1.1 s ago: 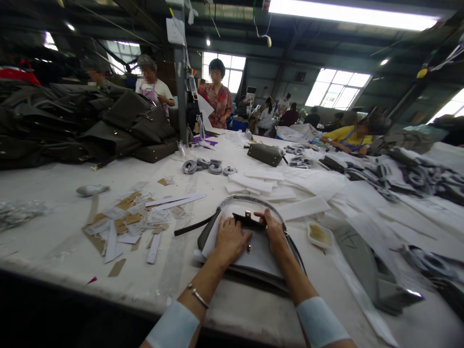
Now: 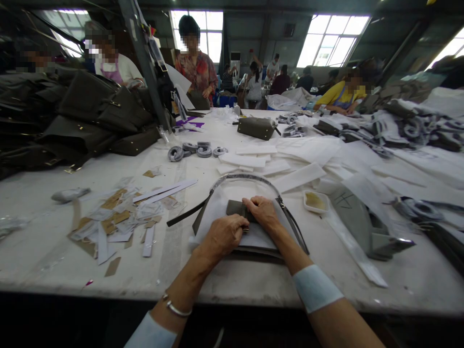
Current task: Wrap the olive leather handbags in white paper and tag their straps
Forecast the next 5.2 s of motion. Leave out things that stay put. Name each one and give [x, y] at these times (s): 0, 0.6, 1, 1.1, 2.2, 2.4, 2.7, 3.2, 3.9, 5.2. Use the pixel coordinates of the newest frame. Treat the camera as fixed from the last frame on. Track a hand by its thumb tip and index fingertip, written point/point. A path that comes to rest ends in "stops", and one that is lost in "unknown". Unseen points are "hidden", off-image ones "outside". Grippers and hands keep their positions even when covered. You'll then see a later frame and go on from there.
left hand: [239, 226]/[251, 227] [251, 244]/[253, 232] [248, 246]/[249, 236] [249, 246]/[249, 237] [249, 242]/[247, 239] [249, 243]/[248, 237] [243, 248]/[251, 240] [252, 251]/[264, 240] [255, 252]/[263, 240] [267, 250]/[266, 238]
right hand: [243, 199]/[253, 212] [244, 202]/[245, 209] [249, 225]/[243, 223] [247, 227]/[240, 225] [251, 238]/[245, 229] [261, 254]/[251, 234] [263, 249]/[254, 232] [261, 254]/[258, 230] [274, 249]/[260, 233] [289, 254]/[270, 236]

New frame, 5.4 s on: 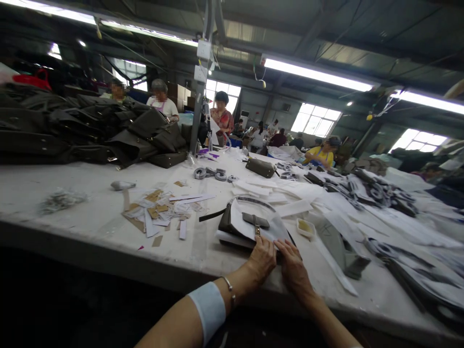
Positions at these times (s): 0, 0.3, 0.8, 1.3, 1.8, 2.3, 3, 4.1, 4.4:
white foam pad: [294, 208] [294, 208] [294, 208] [294, 208] [287, 206] [264, 225] [255, 230] stops
left hand: [274, 251]/[272, 242] [271, 252]/[275, 241] [273, 257]/[278, 245] [274, 258]/[278, 246] [272, 252]/[277, 248] [273, 259]/[277, 248] [273, 254]/[277, 247] [260, 238]/[258, 227] [259, 242]/[267, 238]
right hand: [285, 257]/[275, 242] [295, 240]/[298, 234] [287, 241]/[286, 240] [299, 218]/[293, 213] [297, 206]/[293, 206] [268, 214]/[264, 216] [257, 225]/[256, 228] [268, 243]/[262, 230] [268, 246]/[262, 233]

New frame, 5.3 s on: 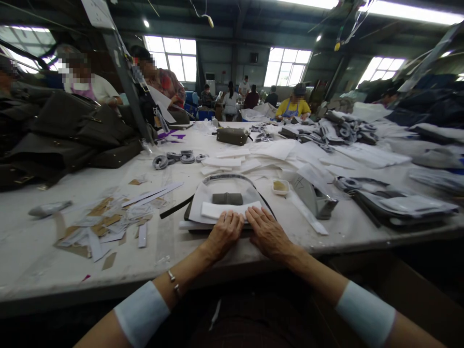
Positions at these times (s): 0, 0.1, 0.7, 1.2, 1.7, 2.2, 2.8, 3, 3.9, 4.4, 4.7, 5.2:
white foam pad: [229, 211] [229, 209] [228, 205] [220, 205] [222, 209] [222, 209] [223, 210] [224, 210] [225, 212] [224, 209] [224, 210] [220, 207]
long translucent paper strip: hidden hidden hidden hidden hidden hidden [297, 201] [300, 199] [254, 248] [255, 232] [257, 232] [245, 221]
small plastic tub with yellow contents: [280, 188] [280, 188] [280, 188] [280, 188] [277, 185] [259, 179] stops
left hand: [237, 225]/[242, 215] [238, 225]/[242, 215] [238, 218]/[242, 208] [232, 217]/[237, 210] [232, 224]/[240, 216] [231, 224]/[241, 216] [231, 224]/[240, 216] [232, 224]/[240, 216] [235, 226]/[240, 217] [236, 225]/[244, 216] [237, 225]/[244, 216] [231, 224]/[240, 214]
right hand: [253, 233]/[246, 214] [254, 231]/[246, 213] [253, 225]/[244, 208] [243, 223]/[239, 216] [278, 192]/[277, 185] [262, 182]/[260, 175] [310, 218]/[308, 219] [313, 215]/[312, 218] [244, 196]/[244, 197] [240, 191]/[242, 191] [243, 192]/[244, 192] [256, 173]/[257, 174]

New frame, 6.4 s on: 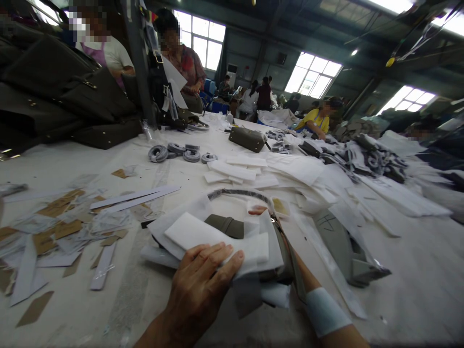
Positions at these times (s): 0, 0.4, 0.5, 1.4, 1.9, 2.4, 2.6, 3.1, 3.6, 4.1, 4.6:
white foam pad: [216, 244] [219, 239] [223, 242] [231, 256] [232, 256] [232, 254] [233, 256] [231, 255] [230, 254] [232, 255] [233, 256]
long translucent paper strip: [250, 271] [256, 266] [265, 274] [261, 266] [260, 268] [261, 272] [264, 276] [265, 265] stops
left hand: [221, 268]/[242, 258] [232, 265]/[247, 252] [235, 266]/[252, 252] [243, 286]/[256, 273] [245, 287]/[258, 273] [247, 290]/[257, 276] [248, 290]/[257, 276] [247, 289]/[256, 275] [247, 289]/[256, 273] [247, 289]/[257, 274] [250, 306]/[263, 289]

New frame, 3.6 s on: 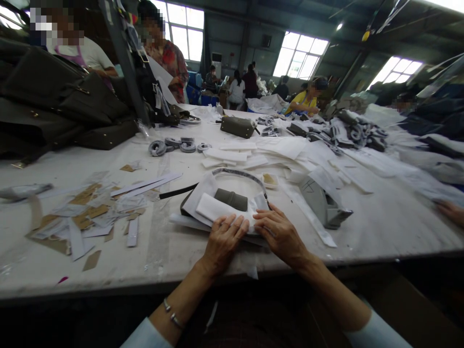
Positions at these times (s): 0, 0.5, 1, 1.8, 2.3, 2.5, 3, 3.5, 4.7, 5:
long translucent paper strip: [255, 215] [256, 215] [256, 213] [255, 225] [252, 237] [254, 240] [253, 235] [253, 259] [254, 229] [255, 224]
left hand: [242, 233]/[248, 223] [243, 233]/[249, 223] [245, 242]/[254, 231] [245, 239]/[254, 231] [244, 239]/[254, 232] [245, 240]/[255, 232] [244, 239]/[253, 233] stops
right hand: [259, 227]/[255, 229] [256, 237]/[248, 237] [255, 243]/[247, 241] [250, 201]/[251, 207] [274, 254]/[266, 252] [259, 279]/[251, 267] [255, 269]/[249, 271] [258, 284]/[255, 290] [254, 216]/[251, 206] [261, 234]/[252, 225]

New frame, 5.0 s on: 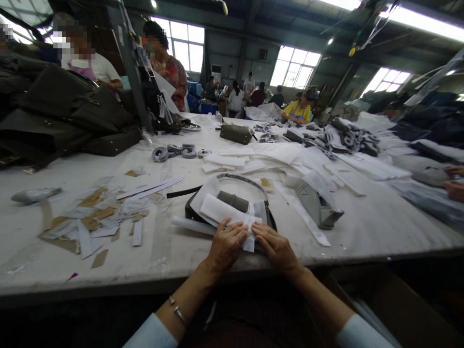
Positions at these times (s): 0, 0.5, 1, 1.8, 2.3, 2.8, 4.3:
left hand: [241, 237]/[251, 237] [246, 234]/[249, 234] [250, 230]/[246, 232] [248, 241]/[253, 236] [253, 248]/[254, 231] [251, 249]/[254, 232] [251, 244]/[256, 231]
right hand: [258, 233]/[249, 225] [254, 243]/[255, 228] [254, 227]/[256, 233] [252, 228]/[255, 232] [252, 226]/[256, 231] [303, 209]/[303, 209] [342, 225]/[346, 229]

